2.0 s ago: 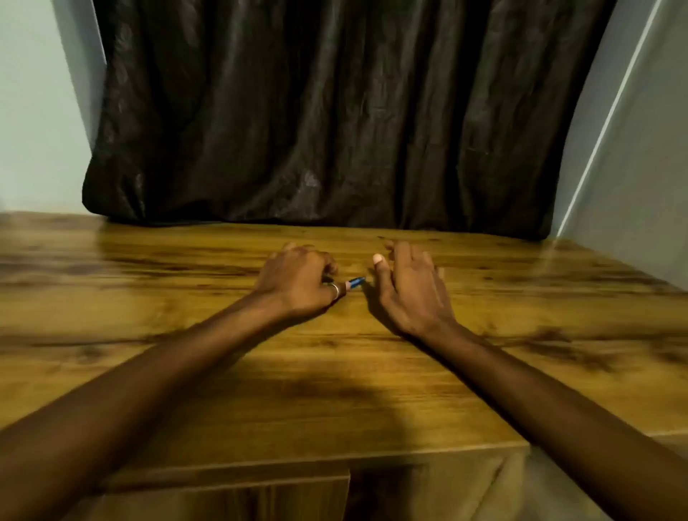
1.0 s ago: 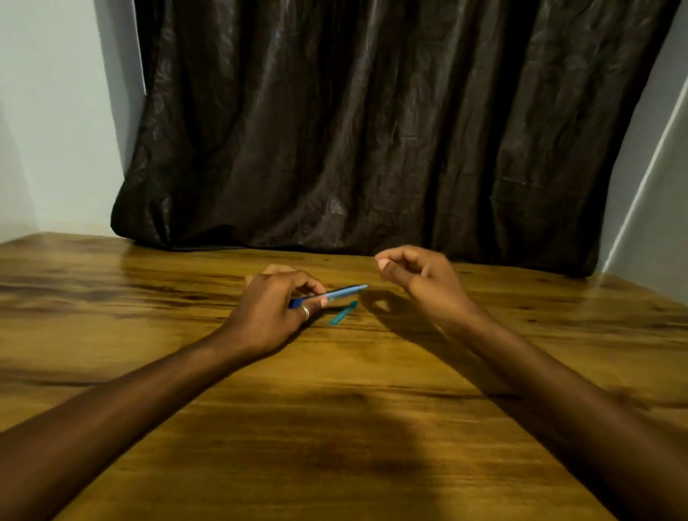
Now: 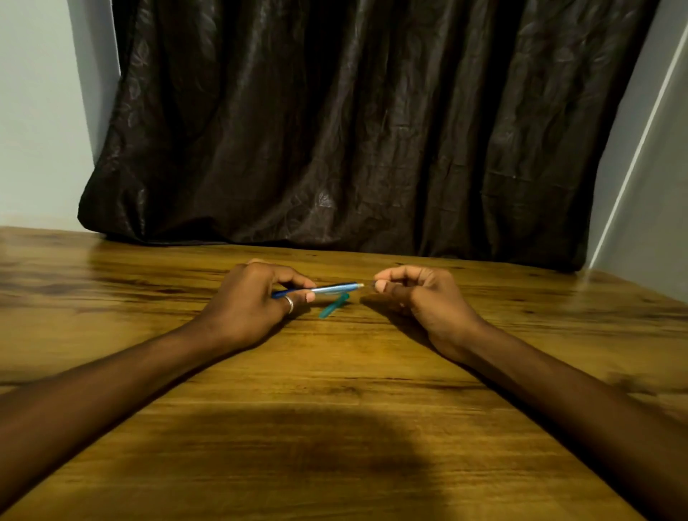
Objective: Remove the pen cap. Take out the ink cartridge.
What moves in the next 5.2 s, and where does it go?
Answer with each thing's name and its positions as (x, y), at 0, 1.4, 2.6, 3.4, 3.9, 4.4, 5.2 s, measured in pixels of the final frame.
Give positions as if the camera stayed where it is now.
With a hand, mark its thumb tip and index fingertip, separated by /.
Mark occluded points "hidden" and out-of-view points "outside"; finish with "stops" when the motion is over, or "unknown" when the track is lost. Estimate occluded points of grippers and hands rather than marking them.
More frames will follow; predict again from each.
small teal tube cap: (345, 297) (345, 297) (345, 297) (345, 297) (345, 297) (352, 300) (348, 311)
translucent gray pencil cap: (373, 285) hidden (370, 308) hidden hidden hidden hidden
tiny white eraser: (360, 286) (361, 291) (381, 315) stops
left hand: (313, 294)/(320, 281) (311, 295)/(318, 284) (314, 295)/(320, 283) (338, 297)/(337, 264) (336, 295)/(318, 291) (329, 300)/(322, 292) (327, 306)/(317, 302)
right hand: (376, 289)/(372, 282) (365, 289)/(359, 287) (391, 284)/(385, 282) (361, 283)/(354, 273) (371, 268)/(373, 254) (372, 275)/(373, 263) (377, 280)/(375, 272)

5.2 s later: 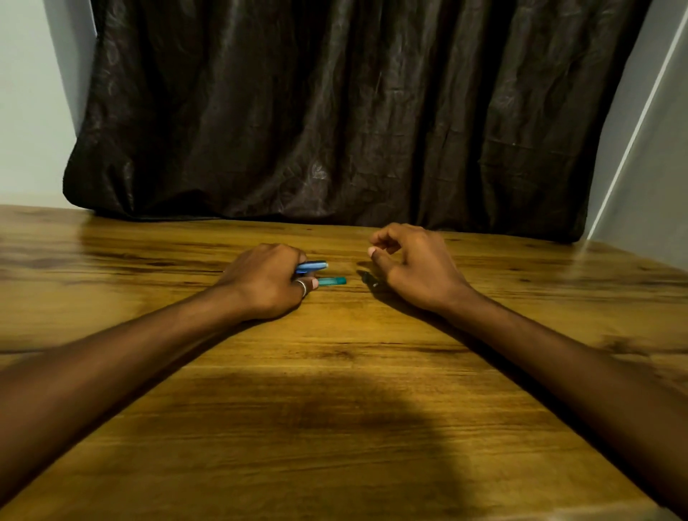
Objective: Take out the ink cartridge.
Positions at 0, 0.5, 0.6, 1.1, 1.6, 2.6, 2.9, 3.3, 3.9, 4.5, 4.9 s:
blue mechanical pencil: (304, 267) (300, 256) (300, 256) (299, 256) (282, 232) (290, 237) (294, 227) (285, 228) (281, 219) (291, 247) (283, 250)
teal lead refill tube: (327, 281) (328, 269) (329, 268) (327, 269) (299, 239) (309, 246) (322, 237) (322, 245) (311, 243) (325, 259) (313, 264)
small teal tube cap: (342, 280) (348, 268) (349, 267) (357, 259) (354, 265) (348, 278) stops
left hand: (320, 276)/(311, 272) (321, 268)/(319, 264) (323, 268)/(320, 264) (319, 267)/(317, 263) (296, 240)/(289, 232) (309, 248)/(308, 238) (317, 240)/(319, 234) (315, 241)/(318, 232) (315, 233)/(313, 215) (319, 269)/(322, 255) (312, 269)/(312, 264)
right hand: (371, 249)/(368, 241) (354, 267)/(345, 256) (352, 268)/(344, 257) (366, 259)/(359, 251) (347, 273)/(332, 269) (367, 241)/(354, 230) (354, 237)/(346, 226) (349, 253)/(344, 243) (339, 267)/(335, 255) (355, 254)/(352, 240) (392, 236)/(386, 220)

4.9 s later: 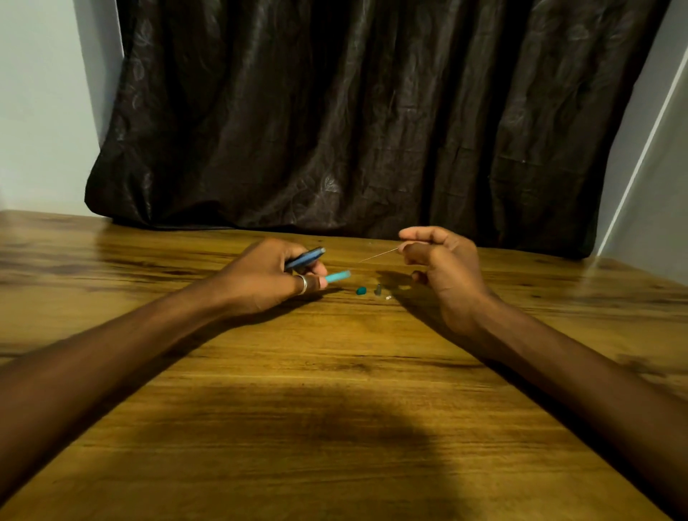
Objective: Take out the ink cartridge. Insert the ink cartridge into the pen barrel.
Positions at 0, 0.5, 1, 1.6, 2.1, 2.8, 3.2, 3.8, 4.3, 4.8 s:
blue mechanical pencil: (299, 261) (302, 278) (327, 260) (294, 302) (295, 302) (296, 303) (296, 301) (300, 269) (304, 284) (305, 260)
teal lead refill tube: (335, 277) (327, 299) (329, 297) (329, 297) (329, 297) (329, 297) (329, 297) (329, 297) (330, 300) (337, 266)
small teal tube cap: (361, 290) (361, 290) (361, 290) (361, 290) (361, 290) (361, 290) (361, 290) (361, 290) (360, 292) (358, 265)
thin pencil lead: (380, 255) (384, 259) (383, 256) (368, 261) (365, 260) (353, 268) hidden hidden hidden hidden
left hand: (327, 280)/(327, 276) (328, 288)/(320, 292) (326, 256)/(340, 263) (335, 277)/(355, 268) (336, 276)/(355, 265) (341, 274)/(352, 264) (340, 271)/(351, 263) (329, 280)/(319, 282) (330, 294)/(319, 297) (332, 264)/(329, 269)
right hand: (405, 250)/(399, 234) (405, 252)/(399, 237) (405, 250)/(400, 232) (391, 252)/(387, 235) (382, 252)/(381, 235) (363, 265)/(358, 250) (377, 258)/(372, 247) (378, 270)/(369, 258) (366, 293)/(349, 289) (363, 264)/(352, 255)

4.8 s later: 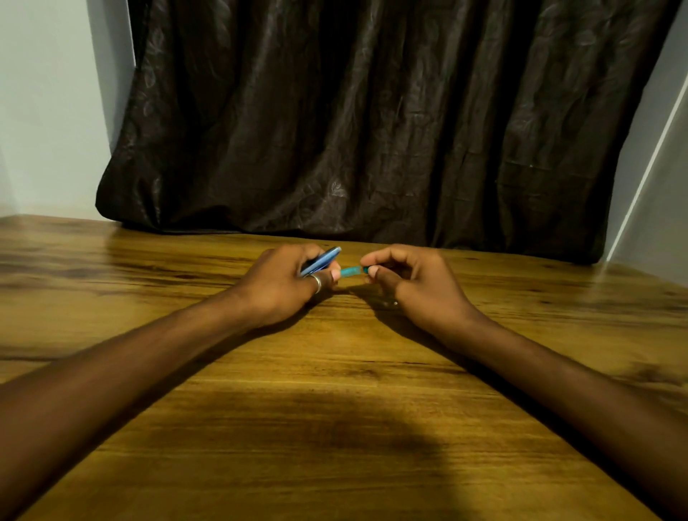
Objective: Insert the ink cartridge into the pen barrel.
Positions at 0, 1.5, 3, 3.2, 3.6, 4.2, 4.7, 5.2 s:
blue mechanical pencil: (314, 265) (325, 268) (338, 265) (338, 266) (337, 267) (339, 269) (345, 276) (338, 284)
teal lead refill tube: (348, 272) (345, 277) (346, 300) stops
small teal tube cap: (367, 270) (367, 276) (354, 294) stops
tiny white eraser: (394, 303) (394, 303) (394, 303) (394, 303) (393, 302) (399, 299) (398, 273) (376, 277)
left hand: (341, 269)/(338, 274) (345, 279)/(349, 260) (332, 259)/(344, 280) (332, 261)/(345, 280) (328, 262)/(335, 291) (330, 263)/(346, 280) (339, 273)/(354, 282) (352, 280)/(358, 277)
right hand: (372, 269)/(361, 260) (375, 272)/(376, 251) (399, 292)/(396, 298) (397, 294)/(397, 300) (393, 299)/(398, 304) (402, 293)/(396, 302) (404, 275)/(398, 266) (380, 281)/(382, 262)

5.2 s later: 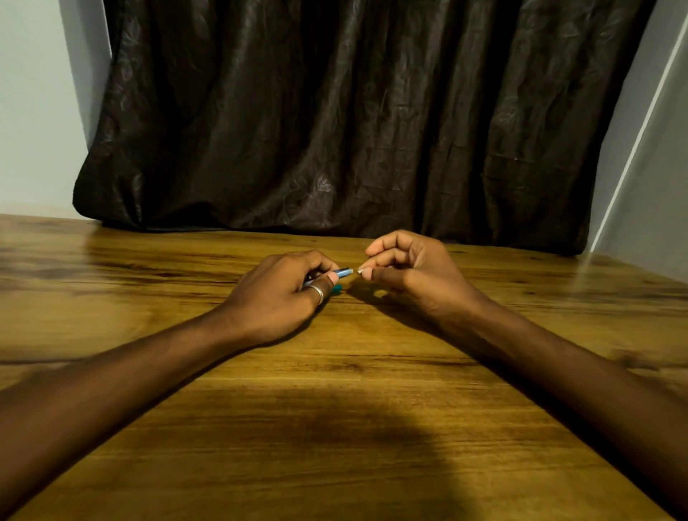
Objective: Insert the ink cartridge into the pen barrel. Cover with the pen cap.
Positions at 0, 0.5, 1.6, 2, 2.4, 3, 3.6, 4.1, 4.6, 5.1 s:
blue mechanical pencil: (323, 278) (326, 280) (328, 286) (327, 280) (325, 283) (326, 281) (326, 282) (326, 283) (317, 282) (363, 262)
translucent gray pencil cap: (372, 289) (372, 289) (372, 289) (372, 289) (369, 290) (363, 269) (356, 275) (354, 276) hidden hidden
left hand: (336, 275)/(343, 271) (335, 278)/(344, 272) (339, 282)/(346, 279) (330, 275)/(336, 268) (332, 278)/(338, 270) (333, 279)/(339, 271) (337, 280)/(344, 272) (337, 281)/(345, 275) (339, 280)/(348, 271) (354, 279)/(361, 290)
right hand: (364, 275)/(367, 255) (362, 275)/(366, 255) (360, 279)/(360, 258) (388, 270)/(376, 259) (371, 289)/(362, 285) (369, 275)/(364, 265) (358, 280)/(356, 267) (357, 279)/(355, 265) (350, 275)/(347, 272) (389, 206)/(380, 223)

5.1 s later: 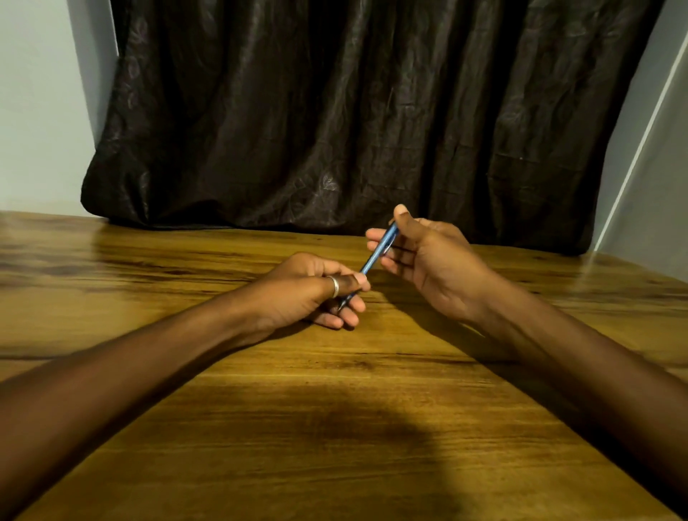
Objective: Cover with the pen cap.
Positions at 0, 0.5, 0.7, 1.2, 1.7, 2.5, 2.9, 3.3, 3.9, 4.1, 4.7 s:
blue mechanical pencil: (371, 261) (348, 230) (354, 241) (362, 250) (363, 250) (364, 253) (364, 253) (364, 253) (364, 253) (364, 253) (375, 246)
left hand: (363, 277)/(369, 288) (338, 226)/(365, 270) (325, 215)/(364, 285) (335, 222)/(368, 293) (336, 222)/(368, 293) (339, 223)/(370, 293) (339, 224)/(371, 294) (339, 224)/(371, 294) (342, 227)/(372, 296) (354, 239)/(374, 291) (354, 332)/(373, 284)
right hand: (397, 206)/(388, 222) (364, 166)/(341, 193) (366, 177)/(347, 203) (375, 191)/(356, 208) (379, 192)/(357, 209) (379, 197)/(357, 209) (379, 197)/(356, 209) (376, 197)/(353, 210) (380, 194)/(353, 210) (378, 197)/(355, 210) (387, 191)/(366, 200)

